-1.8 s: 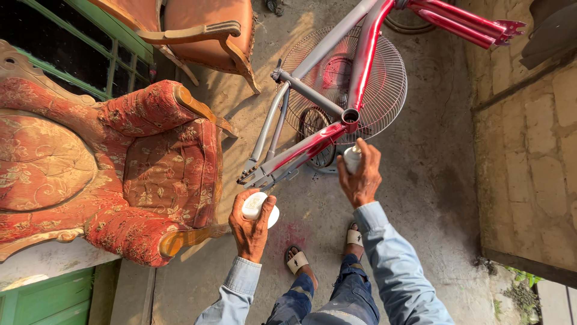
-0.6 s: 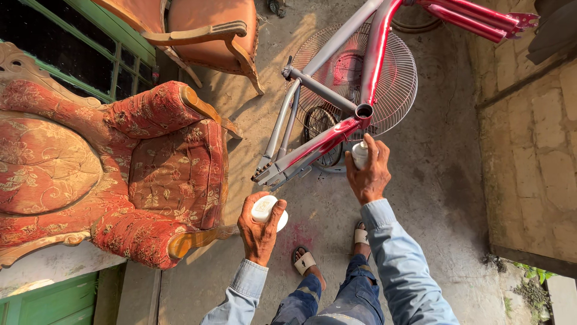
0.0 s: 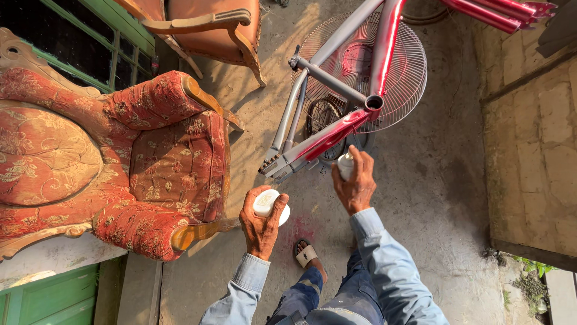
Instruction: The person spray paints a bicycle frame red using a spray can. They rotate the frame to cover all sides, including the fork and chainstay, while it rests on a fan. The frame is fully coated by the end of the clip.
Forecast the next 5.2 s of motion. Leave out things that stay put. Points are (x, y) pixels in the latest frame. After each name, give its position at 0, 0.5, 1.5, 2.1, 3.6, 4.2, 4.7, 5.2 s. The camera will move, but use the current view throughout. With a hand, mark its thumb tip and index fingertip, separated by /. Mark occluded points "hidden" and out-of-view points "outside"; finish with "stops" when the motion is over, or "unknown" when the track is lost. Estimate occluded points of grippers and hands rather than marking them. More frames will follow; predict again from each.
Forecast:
white spray paint can: (346, 166) (305, 200) (314, 180) (308, 187) (384, 139) (286, 203) (352, 163) (356, 149)
white plastic cap: (270, 207) (257, 211) (253, 214) (250, 214) (263, 197) (245, 201) (245, 201) (251, 193)
left hand: (286, 194)/(271, 186) (273, 198)/(259, 191) (269, 201)/(255, 193) (264, 200)/(251, 192) (277, 183)/(264, 177) (254, 187)/(243, 183) (254, 185)/(245, 181) (261, 179)/(250, 175)
right hand: (329, 158)/(349, 134) (290, 193)/(304, 168) (297, 173)/(311, 150) (292, 181)/(308, 157) (366, 130)/(395, 106) (277, 204)/(287, 176) (337, 158)/(359, 134) (350, 141)/(370, 122)

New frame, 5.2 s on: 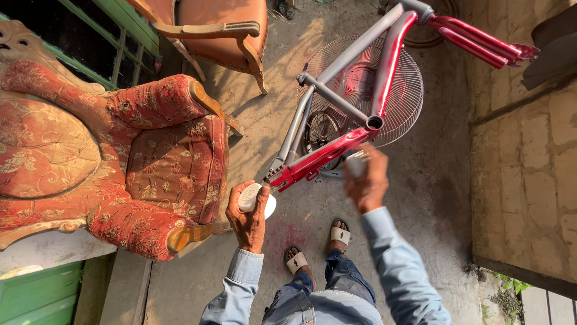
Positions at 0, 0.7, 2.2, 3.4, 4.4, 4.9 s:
white spray paint can: (356, 164) (371, 149) (403, 134) (403, 114) (430, 27) (430, 95)
white plastic cap: (256, 200) (266, 186) (267, 169) (329, 156) (341, 155) (354, 143)
left hand: (266, 187)/(256, 182) (274, 173)/(263, 170) (268, 153)/(259, 153) (330, 141)/(314, 144) (344, 140)/(325, 144) (355, 129)/(338, 132)
right hand: (350, 156)/(370, 140) (355, 153)/(369, 127) (385, 137)/(406, 109) (396, 123)/(394, 94) (415, 31)/outside (420, 103)/(424, 74)

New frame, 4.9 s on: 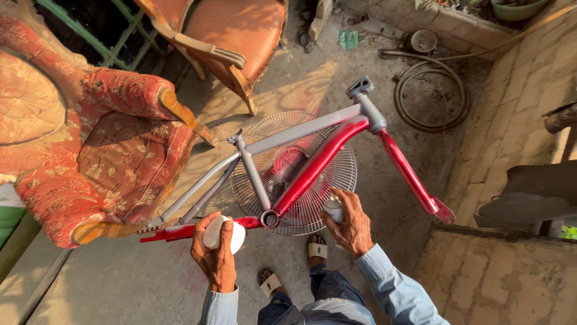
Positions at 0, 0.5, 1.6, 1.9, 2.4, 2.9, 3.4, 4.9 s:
white spray paint can: (334, 209) (442, 180) (393, 109) (395, 109) (388, 106) (374, 106) (399, 103) (414, 122)
white plastic cap: (224, 235) (296, 226) (454, 303) (438, 272) (439, 208) (450, 205) (450, 197) (467, 173)
left hand: (228, 223)/(219, 215) (307, 221)/(301, 206) (477, 295)/(457, 272) (465, 277)/(429, 239) (451, 194)/(412, 193) (460, 190)/(419, 194) (461, 182)/(419, 187) (473, 158)/(432, 167)
right hand: (324, 213)/(336, 186) (424, 179)/(455, 154) (384, 115)/(380, 90) (386, 117)/(382, 92) (383, 117)/(373, 96) (375, 118)/(361, 100) (391, 115)/(380, 94) (407, 131)/(395, 112)

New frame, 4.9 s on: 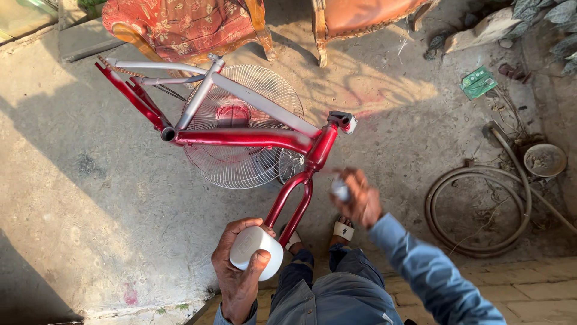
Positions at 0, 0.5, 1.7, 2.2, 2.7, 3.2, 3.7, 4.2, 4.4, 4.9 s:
white spray paint can: (341, 189) (351, 143) (323, 179) (339, 214) (375, 188) (371, 153) (362, 174) (352, 171) (349, 191) (381, 149)
white plastic cap: (256, 252) (260, 255) (205, 255) (204, 249) (240, 240) (287, 237) (298, 232) (313, 230) (318, 227) (332, 220)
left hand: (266, 248)/(257, 222) (270, 252)/(261, 225) (214, 258)/(217, 228) (217, 251)/(212, 225) (249, 234)/(242, 214) (295, 227)/(281, 211) (307, 223)/(292, 206) (323, 223)/(303, 206) (329, 219)/(308, 203) (343, 211)/(322, 194)
right hand: (330, 189)/(334, 164) (338, 145)/(346, 117) (317, 185)/(314, 159) (328, 211)/(343, 190) (359, 181)/(383, 163) (352, 146)/(373, 125) (346, 171)/(362, 149) (339, 171)/(350, 148) (335, 189)/(345, 165) (365, 145)/(382, 118)

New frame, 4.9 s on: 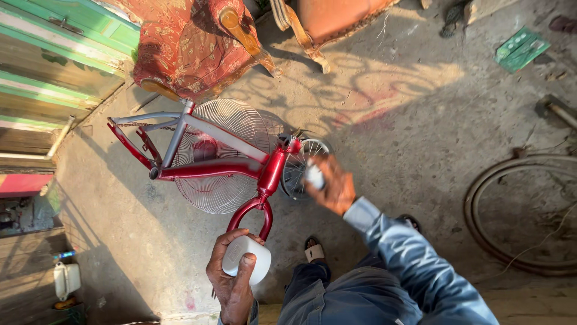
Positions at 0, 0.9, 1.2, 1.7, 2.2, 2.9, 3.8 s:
white spray paint can: (315, 177) (310, 153) (296, 141) (297, 148) (299, 158) (309, 157) (294, 165)
white plastic cap: (246, 259) (222, 256) (212, 250) (212, 269) (212, 312) (242, 314) (235, 241)
left hand: (252, 251)/(245, 232) (230, 250)/(222, 229) (223, 249)/(217, 224) (216, 256)/(222, 250) (224, 281)/(237, 289) (252, 292)/(256, 292) (245, 232)/(233, 219)
right hand: (299, 174)/(307, 145) (299, 159)/(297, 129) (290, 148)/(282, 119) (293, 155)/(286, 126) (291, 162)/(288, 134) (302, 162)/(300, 135) (288, 170)/(281, 144)

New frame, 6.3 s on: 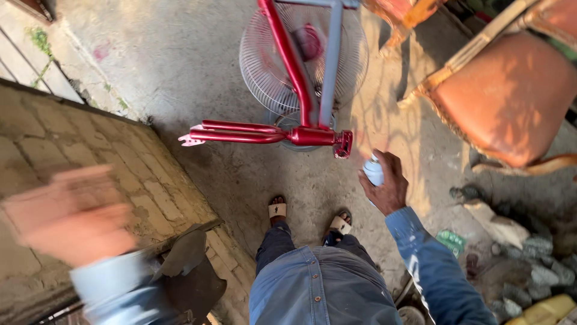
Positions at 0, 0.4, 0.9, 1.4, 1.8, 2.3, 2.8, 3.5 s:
white spray paint can: (373, 172) (358, 185) (348, 169) (337, 171) (345, 169) (348, 177) (350, 178) (333, 174)
left hand: (78, 184)/(20, 182) (263, 126)/(250, 113) (218, 109)/(210, 125) (200, 102)/(204, 132) (214, 106)/(223, 136) (214, 113)/(228, 140) (215, 103)/(201, 126) (230, 166)/(236, 119)
right hand: (357, 167)/(374, 144) (343, 176)/(366, 155) (335, 158)/(358, 135) (322, 158)/(343, 136) (332, 158)/(355, 138) (334, 166)/(359, 147) (335, 165)/(361, 148) (321, 159)/(347, 143)

